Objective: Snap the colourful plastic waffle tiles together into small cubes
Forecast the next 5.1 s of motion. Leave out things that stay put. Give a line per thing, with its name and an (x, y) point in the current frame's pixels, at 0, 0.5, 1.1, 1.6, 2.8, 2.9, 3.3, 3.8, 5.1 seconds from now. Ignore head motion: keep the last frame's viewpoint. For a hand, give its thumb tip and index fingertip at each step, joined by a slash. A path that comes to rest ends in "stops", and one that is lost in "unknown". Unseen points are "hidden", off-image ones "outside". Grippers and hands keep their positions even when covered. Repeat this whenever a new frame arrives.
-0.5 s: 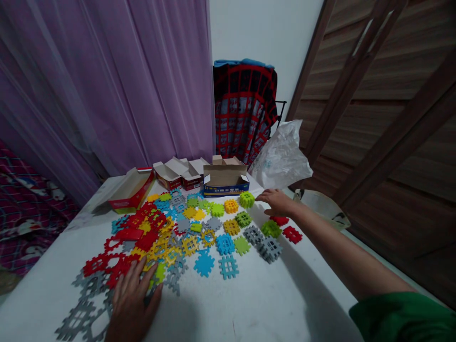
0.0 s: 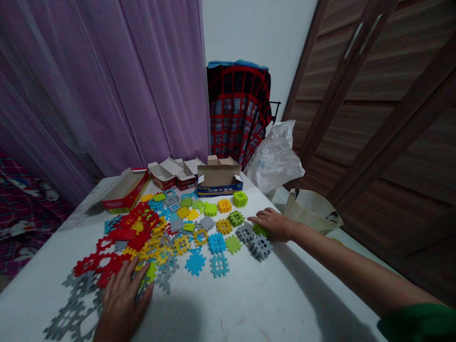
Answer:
lime green tile stack: (261, 229) (260, 219) (250, 200) stops
right hand: (269, 237)/(248, 219) (267, 228)/(249, 209) (256, 206)/(245, 195) (257, 205)/(246, 195) (243, 220)/(232, 211) (248, 224)/(238, 216) (272, 260)/(251, 234) (248, 233)/(250, 224) (239, 233)/(247, 218)

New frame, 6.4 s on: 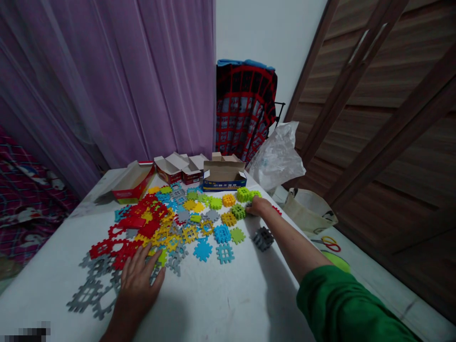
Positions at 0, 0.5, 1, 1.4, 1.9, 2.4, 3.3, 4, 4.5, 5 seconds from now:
large grey tile stack: (263, 238) (263, 238) (263, 238) (263, 238) (263, 238) (262, 237) (252, 224) stops
right hand: (246, 210)/(251, 201) (249, 212)/(240, 202) (243, 216)/(235, 207) (244, 217)/(235, 205) (264, 239)/(277, 220) (261, 246)/(273, 226) (256, 234)/(260, 217) (262, 222)/(255, 217) (262, 216)/(251, 206) (255, 215)/(245, 206)

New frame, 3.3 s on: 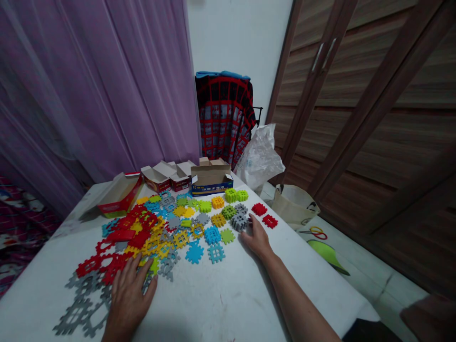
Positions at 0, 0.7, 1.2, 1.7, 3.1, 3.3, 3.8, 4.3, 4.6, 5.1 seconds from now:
left hand: (150, 277)/(150, 262) (148, 279)/(147, 263) (149, 278)/(148, 263) (149, 280)/(147, 264) (152, 275)/(153, 259) (149, 276)/(153, 258) (151, 278)/(154, 269) (149, 279)/(152, 272) (151, 282)/(155, 272) (146, 266)/(150, 254)
right hand: (245, 232)/(248, 215) (250, 219)/(244, 216) (250, 214)/(239, 205) (243, 214)/(234, 206) (224, 265)/(216, 264) (221, 261)/(213, 259) (219, 261)/(211, 261) (220, 261)/(213, 260) (221, 263)/(215, 262) (226, 258)/(222, 254)

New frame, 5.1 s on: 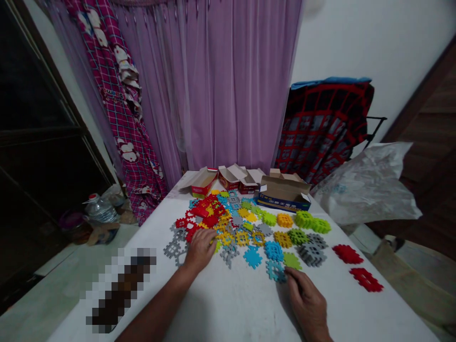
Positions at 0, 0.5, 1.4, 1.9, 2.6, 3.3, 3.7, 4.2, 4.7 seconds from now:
red open-frame waffle tile: hidden (215, 208) (252, 238) (274, 258) (277, 257) (280, 264) (279, 262) (383, 287) (374, 281)
left hand: (214, 240)/(218, 234) (222, 216)/(220, 206) (252, 238)/(247, 244) (271, 258)/(266, 256) (274, 260)/(274, 263) (276, 258)/(271, 262) (274, 256)/(270, 260) (244, 251)/(240, 249) (242, 252)/(238, 248)
right hand: (289, 278)/(285, 272) (291, 277)/(283, 271) (276, 269)/(280, 256) (274, 268)/(281, 252) (286, 268)/(281, 253) (287, 267)/(291, 260) (279, 271)/(286, 261) (376, 289)/(391, 294) (368, 280)/(381, 282)

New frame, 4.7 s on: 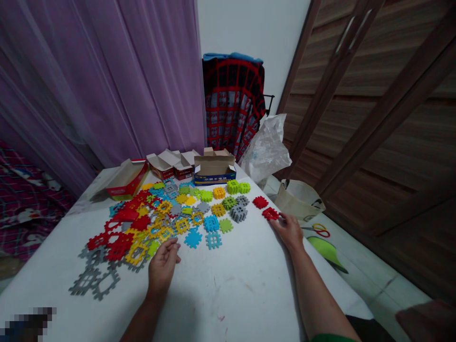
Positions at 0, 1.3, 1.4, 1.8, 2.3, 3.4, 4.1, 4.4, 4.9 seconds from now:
red waffle tile: hidden hidden hidden hidden hidden (122, 244) (131, 242) (172, 244) (198, 245)
left hand: (178, 244)/(177, 241) (179, 243)/(177, 240) (178, 243)/(177, 240) (179, 243)/(177, 240) (179, 243)/(177, 240) (122, 248)/(124, 244) (120, 248)/(124, 246) (162, 236)/(165, 241) (193, 234)/(194, 241)
right hand: (271, 217)/(278, 214) (270, 220)/(278, 217) (270, 219)/(278, 217) (269, 218)/(279, 213) (270, 219)/(279, 215) (256, 221)/(256, 214) (239, 230)/(237, 224) (234, 232)/(231, 227) (206, 253)/(205, 233)

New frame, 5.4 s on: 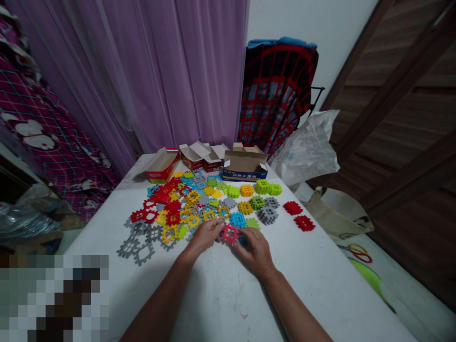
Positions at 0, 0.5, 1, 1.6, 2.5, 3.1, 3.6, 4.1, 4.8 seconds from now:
red waffle tile: (229, 234) (300, 221) (306, 222) stops
red waffle tile: (173, 218) (173, 218) (173, 218) (173, 218) (173, 218) (173, 218) (173, 218) (177, 211) (191, 219)
left hand: (225, 225)/(226, 228) (205, 224)/(206, 221) (196, 226)/(197, 223) (195, 226)/(197, 223) (196, 226)/(197, 224) (193, 225)/(197, 224) (175, 225)/(173, 217) (177, 216)/(179, 219) (190, 218)/(188, 216)
right hand: (235, 242)/(237, 232) (292, 224)/(300, 226) (308, 224)/(315, 229) (305, 226)/(313, 229) (306, 227)/(314, 229) (314, 231)/(315, 232) (313, 233)/(314, 232) (319, 233)/(318, 231) (243, 225)/(240, 221)

